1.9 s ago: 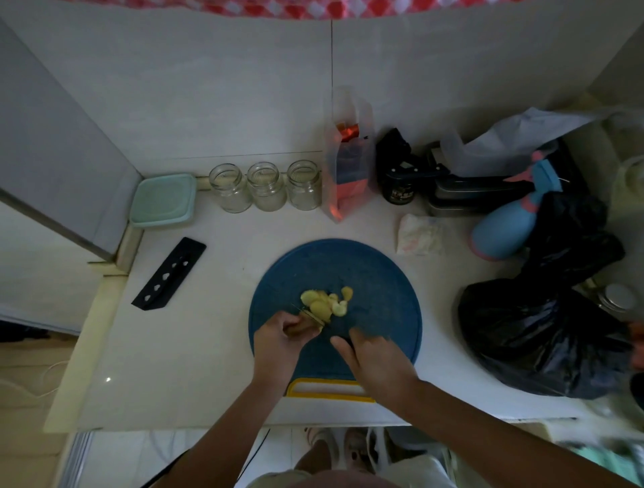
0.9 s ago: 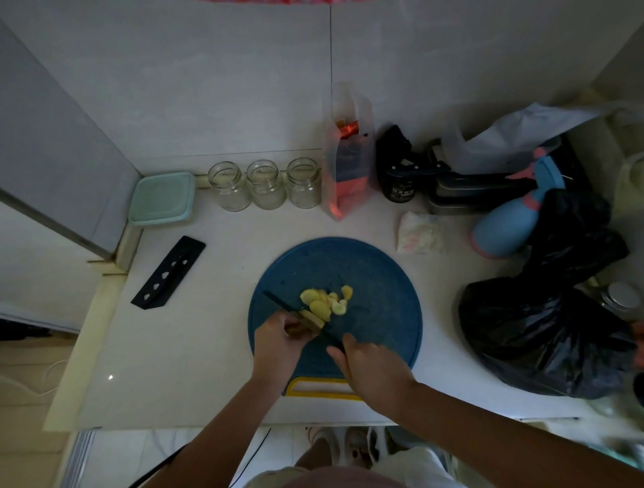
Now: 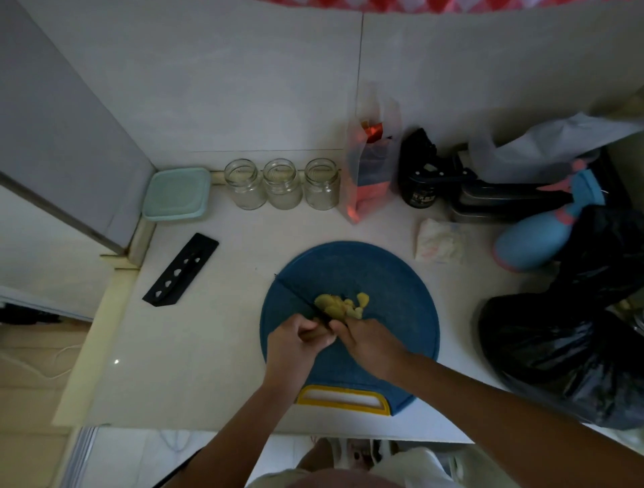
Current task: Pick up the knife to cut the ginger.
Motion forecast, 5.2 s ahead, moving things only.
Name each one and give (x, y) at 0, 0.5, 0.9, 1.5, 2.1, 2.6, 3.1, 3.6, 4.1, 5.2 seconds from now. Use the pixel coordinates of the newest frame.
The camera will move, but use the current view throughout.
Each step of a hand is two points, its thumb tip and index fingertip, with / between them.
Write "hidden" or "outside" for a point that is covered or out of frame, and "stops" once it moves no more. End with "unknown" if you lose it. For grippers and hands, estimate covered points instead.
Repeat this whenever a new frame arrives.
black kitchen knife: (324, 317) (343, 316) (348, 334) (347, 350) (341, 347) (337, 344) (325, 331) (319, 330) (330, 335) (315, 320)
right hand: (330, 318)/(336, 331) (349, 327)/(344, 318) (347, 339)/(356, 323) (353, 374)/(359, 357) (342, 349)/(363, 374) (336, 350)/(356, 375) (326, 335)/(344, 360) (321, 330)/(337, 358) (334, 336)/(349, 362) (317, 320)/(326, 342)

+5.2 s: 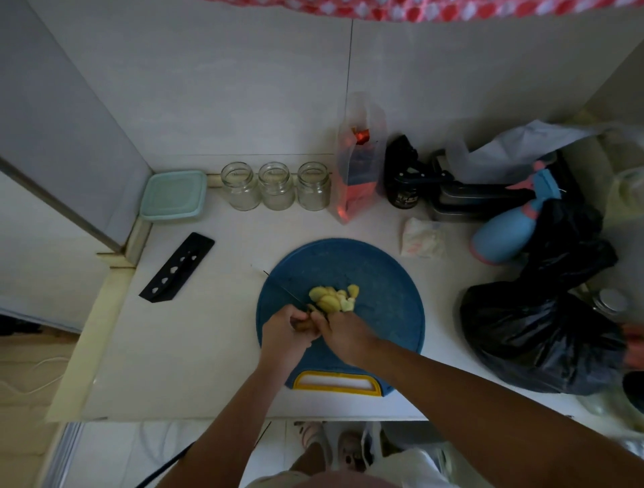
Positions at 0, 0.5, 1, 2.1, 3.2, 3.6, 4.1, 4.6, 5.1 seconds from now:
black kitchen knife: (310, 310) (316, 307) (331, 304) (333, 335) (319, 324) (314, 318) (334, 334) (316, 318) (320, 311)
left hand: (321, 324)/(310, 321) (318, 323)/(307, 315) (314, 320)/(308, 315) (313, 331)/(311, 328) (309, 331)/(315, 331) (310, 328)/(315, 328) (315, 326)/(315, 325) (312, 330)/(308, 330) (308, 331)/(300, 325)
right hand: (312, 309)/(320, 332) (319, 312)/(335, 296) (338, 312)/(332, 306) (334, 348)/(349, 353) (321, 330)/(338, 354) (316, 320)/(334, 347) (334, 334)/(348, 363) (316, 322)/(334, 347) (317, 321)/(329, 302)

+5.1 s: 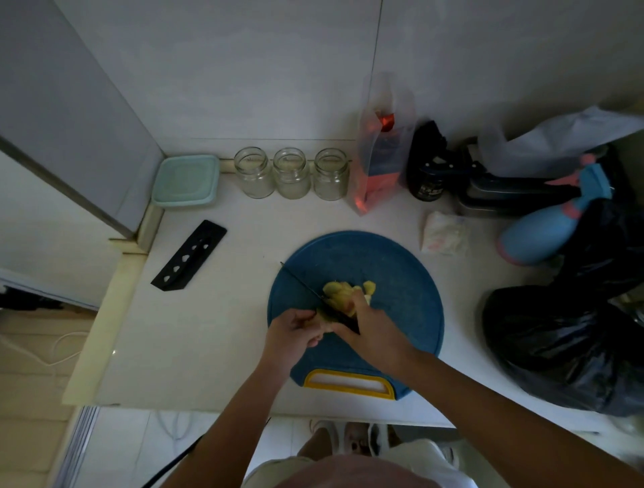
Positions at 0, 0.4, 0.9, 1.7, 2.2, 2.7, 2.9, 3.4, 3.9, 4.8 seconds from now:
black kitchen knife: (334, 310) (354, 306) (339, 338) (342, 343) (342, 342) (337, 339) (336, 339) (325, 333) (332, 333) (322, 314)
left hand: (320, 328)/(312, 321) (323, 324)/(319, 319) (315, 332)/(318, 324) (316, 330)/(316, 323) (321, 333)/(317, 325) (321, 337)/(321, 329) (321, 338)/(322, 330) (319, 340)/(321, 336) (320, 332)/(319, 328) (324, 329)/(315, 324)
right hand: (331, 320)/(343, 301) (348, 316)/(346, 303) (340, 352)/(351, 332) (346, 358)/(356, 346) (347, 350)/(368, 381) (354, 347)/(357, 343) (347, 355)/(368, 374) (340, 344)/(336, 359) (329, 342)/(353, 371) (322, 316)/(340, 346)

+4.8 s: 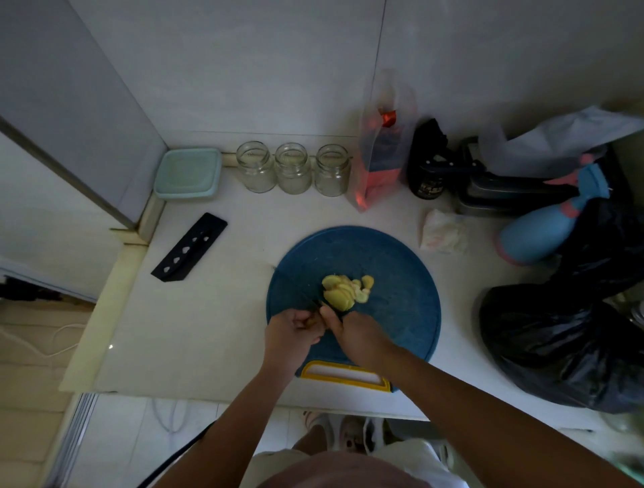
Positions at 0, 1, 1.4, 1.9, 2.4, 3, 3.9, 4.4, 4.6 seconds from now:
black kitchen knife: (320, 307) (347, 317) (339, 329) (342, 331) (342, 332) (338, 330) (333, 325) (342, 329) (343, 323)
piece of ginger: (313, 318) (324, 314) (325, 316) (325, 318) (326, 317) (324, 318) (323, 319) (325, 318) (320, 316)
left hand: (322, 322)/(313, 317) (321, 317)/(315, 308) (329, 324)/(321, 316) (325, 327)/(319, 319) (330, 329)/(324, 317) (327, 329)/(323, 318) (325, 332)/(325, 323) (328, 328)/(322, 319) (330, 324)/(322, 317)
right hand: (321, 308)/(338, 339) (350, 325)/(364, 334) (345, 337)/(356, 337) (350, 342)/(359, 341) (349, 341)/(360, 354) (347, 341)/(357, 354) (345, 335)/(352, 346) (355, 344)/(360, 353) (349, 333)/(354, 341)

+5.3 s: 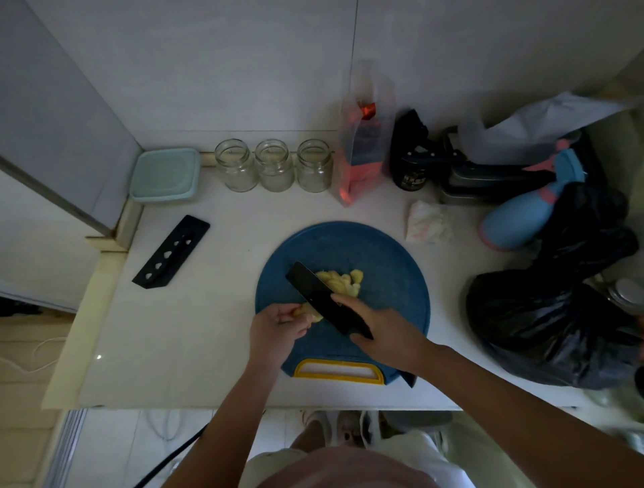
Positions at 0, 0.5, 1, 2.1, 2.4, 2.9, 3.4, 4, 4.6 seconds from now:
black kitchen knife: (342, 316) (333, 322) (331, 319) (333, 341) (334, 340) (333, 342) (341, 342) (337, 338) (325, 335)
left hand: (310, 317)/(301, 309) (309, 315)/(299, 306) (309, 316)/(292, 299) (301, 332)/(298, 322) (302, 333)/(304, 325) (313, 331)/(307, 321) (314, 327)/(307, 318) (311, 323)/(311, 320) (308, 330)/(302, 323)
right hand: (351, 331)/(333, 289) (343, 344)/(316, 302) (335, 335)/(322, 296) (329, 349)/(342, 349) (334, 347)/(343, 349) (332, 342)/(348, 359) (328, 324)/(367, 366) (320, 326)/(362, 366) (307, 327)/(350, 361)

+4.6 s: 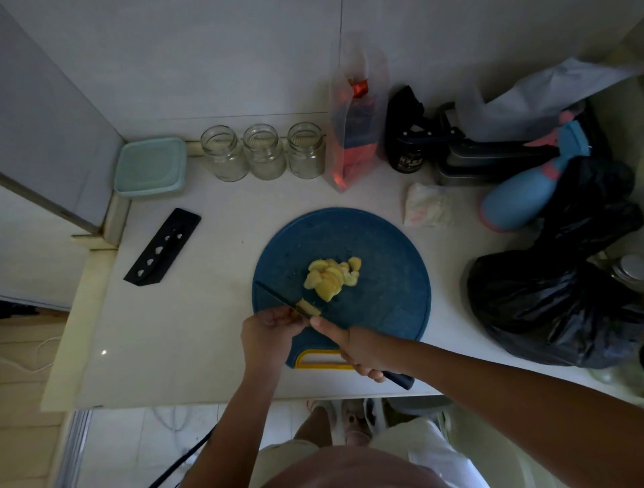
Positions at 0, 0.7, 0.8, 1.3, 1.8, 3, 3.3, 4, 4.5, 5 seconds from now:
black kitchen knife: (324, 326) (322, 327) (321, 328) (312, 323) (334, 333) (310, 317) (326, 323) (322, 316) (319, 318) (342, 319)
left hand: (307, 322)/(300, 314) (307, 327)/(303, 320) (307, 327)/(304, 322) (305, 326)/(305, 322) (311, 324)/(310, 317) (308, 321)/(302, 317) (307, 322)/(298, 320) (310, 326)/(297, 320) (306, 331)/(298, 321) (292, 329)/(286, 318)
right hand: (306, 319)/(350, 352) (301, 323)/(347, 364) (300, 323)/(349, 358) (296, 320)/(320, 352) (310, 322)/(354, 366) (288, 311)/(336, 343) (306, 319)/(349, 362) (307, 319)/(338, 347) (300, 315)/(348, 337) (323, 317)/(361, 338)

